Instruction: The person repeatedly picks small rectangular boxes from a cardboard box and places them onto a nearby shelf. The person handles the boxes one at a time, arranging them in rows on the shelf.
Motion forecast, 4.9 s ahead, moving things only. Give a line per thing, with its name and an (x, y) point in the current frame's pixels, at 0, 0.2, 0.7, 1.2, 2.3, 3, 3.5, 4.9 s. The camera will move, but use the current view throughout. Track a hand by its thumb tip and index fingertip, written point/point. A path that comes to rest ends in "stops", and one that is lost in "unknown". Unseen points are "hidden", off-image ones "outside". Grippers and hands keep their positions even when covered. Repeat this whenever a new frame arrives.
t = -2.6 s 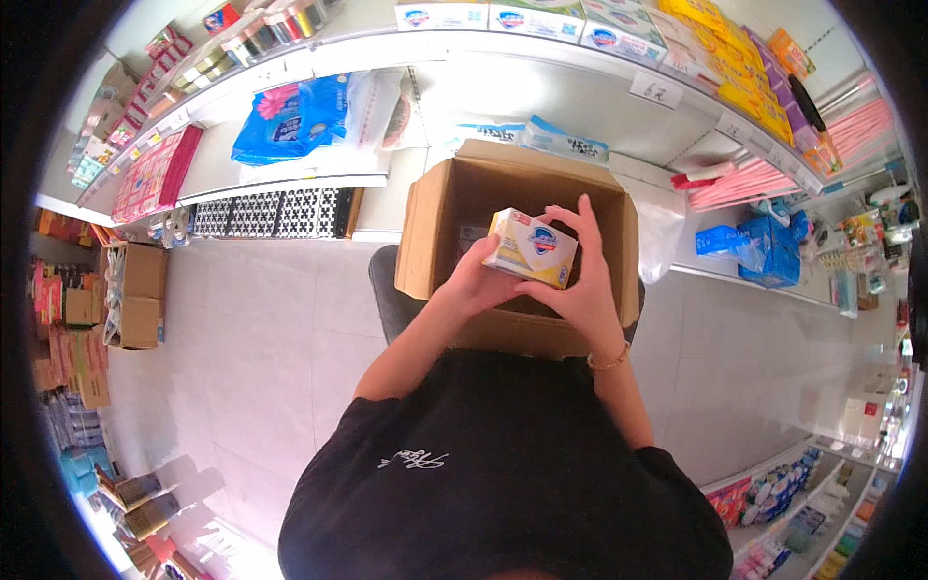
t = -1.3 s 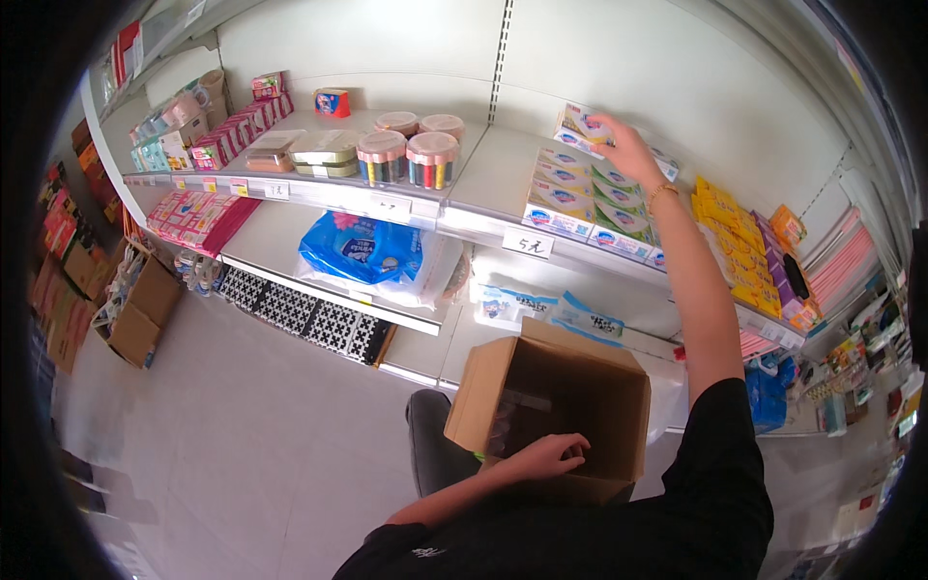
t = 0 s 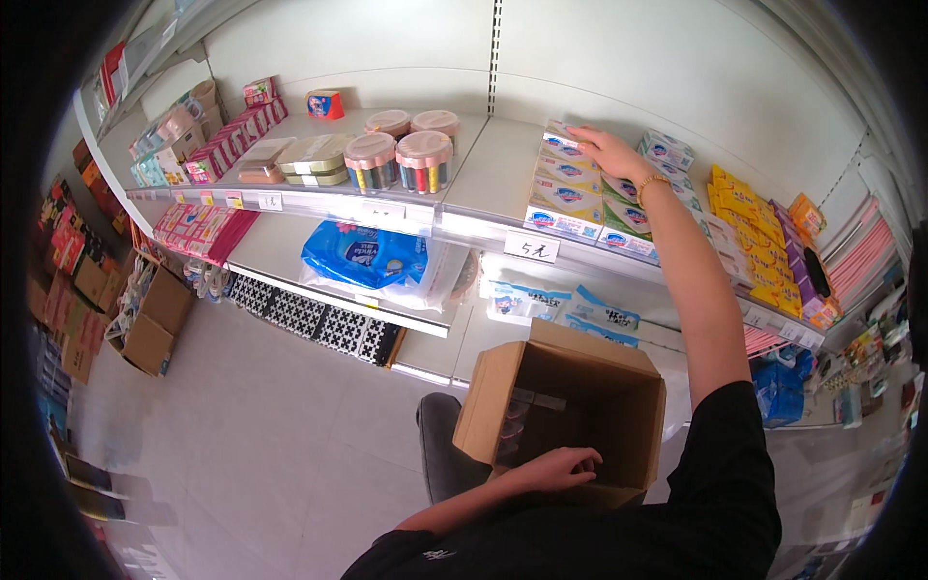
pink and white soap box: (506, 448) (506, 448) (506, 448) (506, 448) hidden (475, 440) (563, 457) (561, 258)
left hand: (591, 476)/(600, 461) (592, 476)/(599, 462) (590, 475)/(600, 462) (585, 465)/(587, 460) (520, 451)/(524, 446) (503, 465)/(502, 459) (563, 451)/(570, 436) (561, 438)/(561, 392)
right hand: (578, 146)/(567, 132) (578, 146)/(566, 135) (575, 146)/(565, 135) (629, 280)/(603, 265) (560, 477)/(554, 475) (558, 479)/(554, 465) (576, 456)/(611, 416) (558, 302)/(577, 220)

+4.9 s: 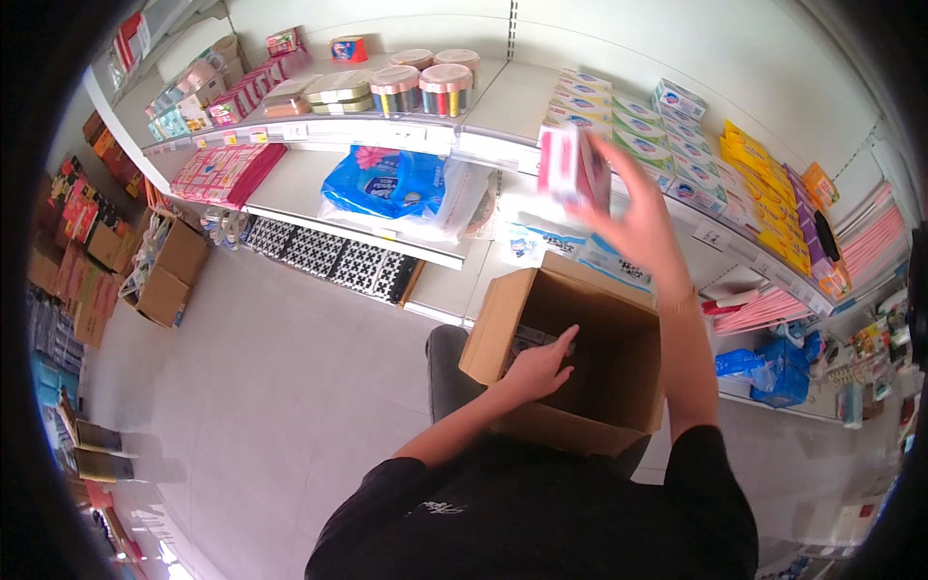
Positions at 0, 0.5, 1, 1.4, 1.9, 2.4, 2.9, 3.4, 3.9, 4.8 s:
pink and white soap box: (573, 168) (502, 110) (500, 117) (508, 115) stops
pink and white soap box: (515, 365) (515, 365) (515, 365) (515, 365) (515, 365) (515, 365) (507, 366) (517, 376) (506, 376) (621, 367)
left hand: (569, 372)/(571, 323) (563, 387)/(567, 363) (562, 390)/(565, 371) (556, 393)/(554, 376) (571, 358)/(568, 347) (517, 369)/(514, 362) (502, 386)/(500, 365) (506, 385)/(508, 377) (504, 391)/(503, 384) (581, 374)/(600, 346)
right hand: (570, 211)/(588, 135) (496, 118)/(504, 88) (495, 125)/(505, 102) (530, 165)/(524, 144) (578, 396)/(571, 396) (563, 411)/(557, 413) (561, 413)/(556, 410) (560, 415)/(555, 411) (560, 415)/(555, 408) (596, 372)/(607, 353)

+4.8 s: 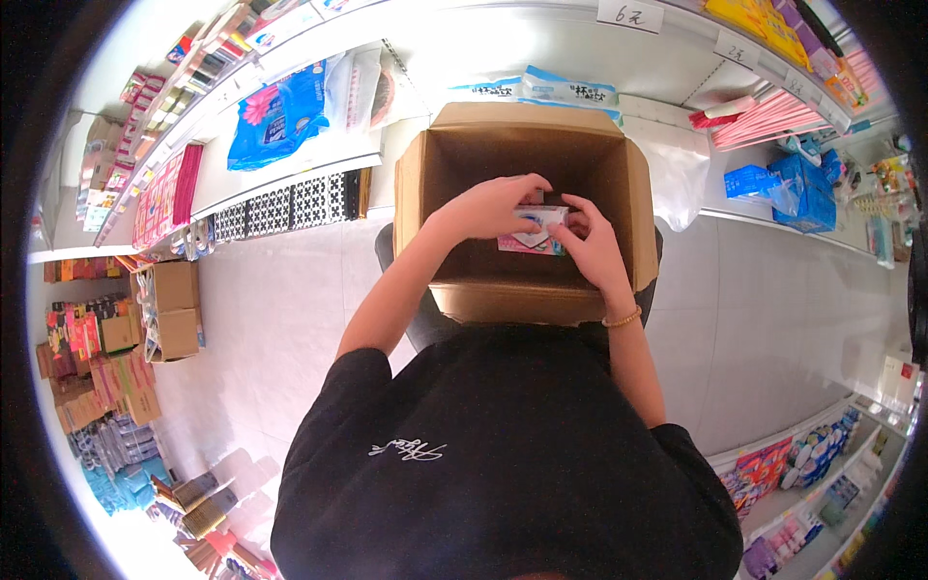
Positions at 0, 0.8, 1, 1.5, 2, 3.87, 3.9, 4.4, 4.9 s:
pink and white soap box: (532, 229) (528, 236) (547, 197) outside outside hidden hidden hidden hidden
left hand: (531, 235)/(547, 194) (528, 259)/(518, 197) (522, 252)/(502, 199) (515, 254)/(509, 221) (516, 255)/(513, 226) (511, 227)/(506, 218) (509, 229)/(505, 220) (499, 227)/(498, 221) (501, 233)/(497, 226)
right hand: (551, 227)/(562, 200) (549, 259)/(533, 206) (570, 228)/(547, 169) outside outside (531, 270)/(530, 272) (531, 271)/(530, 272) (526, 277)/(522, 274) (522, 282)/(522, 274)

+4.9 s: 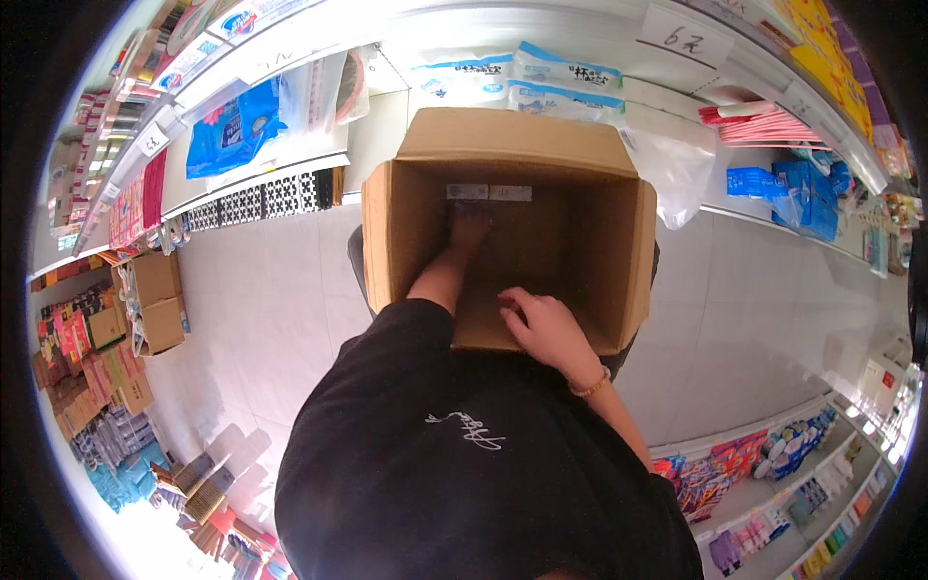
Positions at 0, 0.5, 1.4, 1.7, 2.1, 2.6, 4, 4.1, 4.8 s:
pink and white soap box: (471, 215) (517, 265) (500, 341) (470, 345) (266, 342) hidden hidden hidden hidden
left hand: (486, 222)/(482, 214) (519, 265)/(520, 241) (491, 314)/(484, 254) (491, 316)/(486, 269) (486, 286)/(463, 239) (490, 282)/(485, 254) (483, 279)/(474, 272) (478, 279)/(473, 265) (496, 214)/(487, 202)
right hand: (504, 313)/(504, 301) (531, 272)/(553, 229) (561, 265)/(541, 242) (533, 306)/(519, 253) (475, 248)/(420, 149) unknown

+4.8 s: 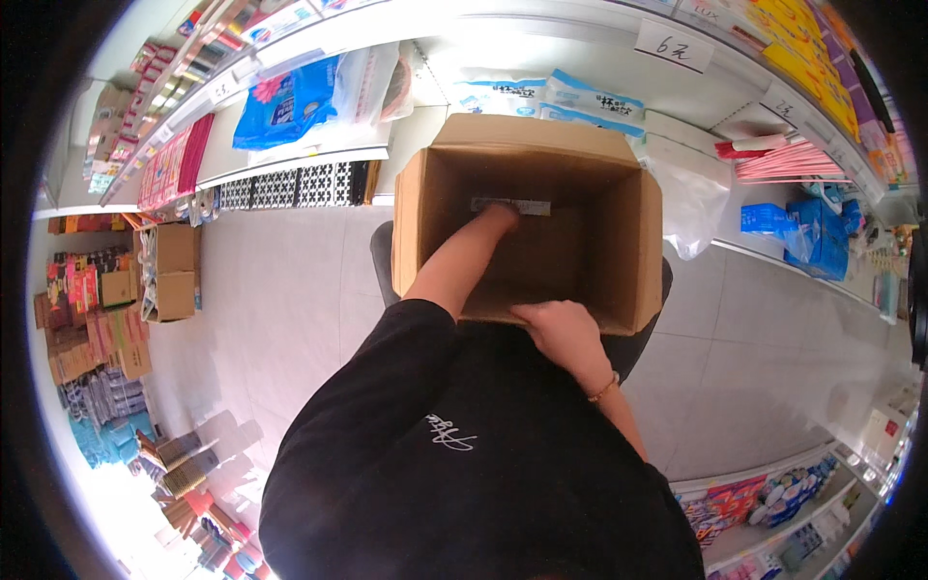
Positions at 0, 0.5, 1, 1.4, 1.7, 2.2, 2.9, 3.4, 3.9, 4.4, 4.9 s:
green and white soap box: (489, 206) (489, 206) (489, 215) (524, 260) (511, 312) (489, 360) (433, 319) (380, 19) outside outside outside
left hand: (516, 228)/(508, 217) (504, 219)/(504, 213) (505, 234)/(501, 228) (514, 254)/(524, 237) (502, 280)/(510, 249) (518, 311)/(526, 227) (500, 296)/(493, 240) (493, 266)/(497, 259) (497, 264)/(497, 258) (493, 263)/(493, 256) (489, 259)/(491, 254)
right hand: (530, 325)/(519, 312) (530, 329)/(523, 321) (520, 329)/(516, 308) (549, 273)/(586, 219) (526, 291)/(546, 245) (551, 324)/(582, 227) (529, 304)/(515, 246) (575, 79)/outside outside outside outside

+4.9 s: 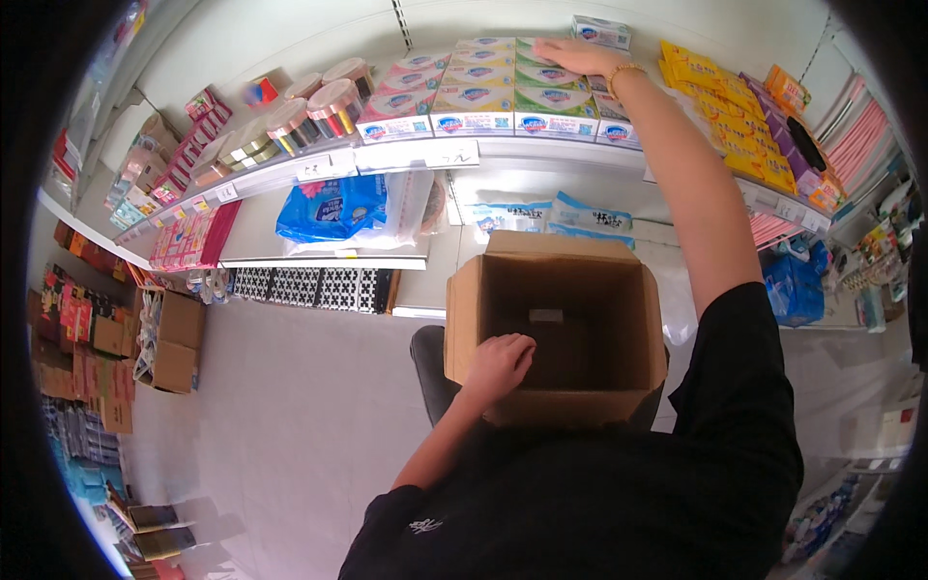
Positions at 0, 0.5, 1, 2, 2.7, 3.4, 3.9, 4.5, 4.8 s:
yellow and white soap box: (545, 315) (545, 315) (545, 315) (547, 318) (547, 353) (588, 325) (583, 330) (570, 231) (515, 21)
left hand: (530, 352)/(530, 347) (536, 365)/(533, 356) (539, 339)/(540, 329) (539, 340)/(538, 330) (547, 355)/(545, 345) (562, 338)/(571, 276) (564, 354)/(566, 294) (543, 365)/(532, 323) (547, 375)/(550, 353)
right hand: (531, 53)/(537, 41) (579, 324)/(568, 316) (566, 380)/(560, 372) (560, 386)/(558, 371) (566, 367)/(565, 349) (602, 312)/(605, 282) (601, 340)/(609, 287) (605, 250)/(596, 191) (536, 39)/(521, 0)

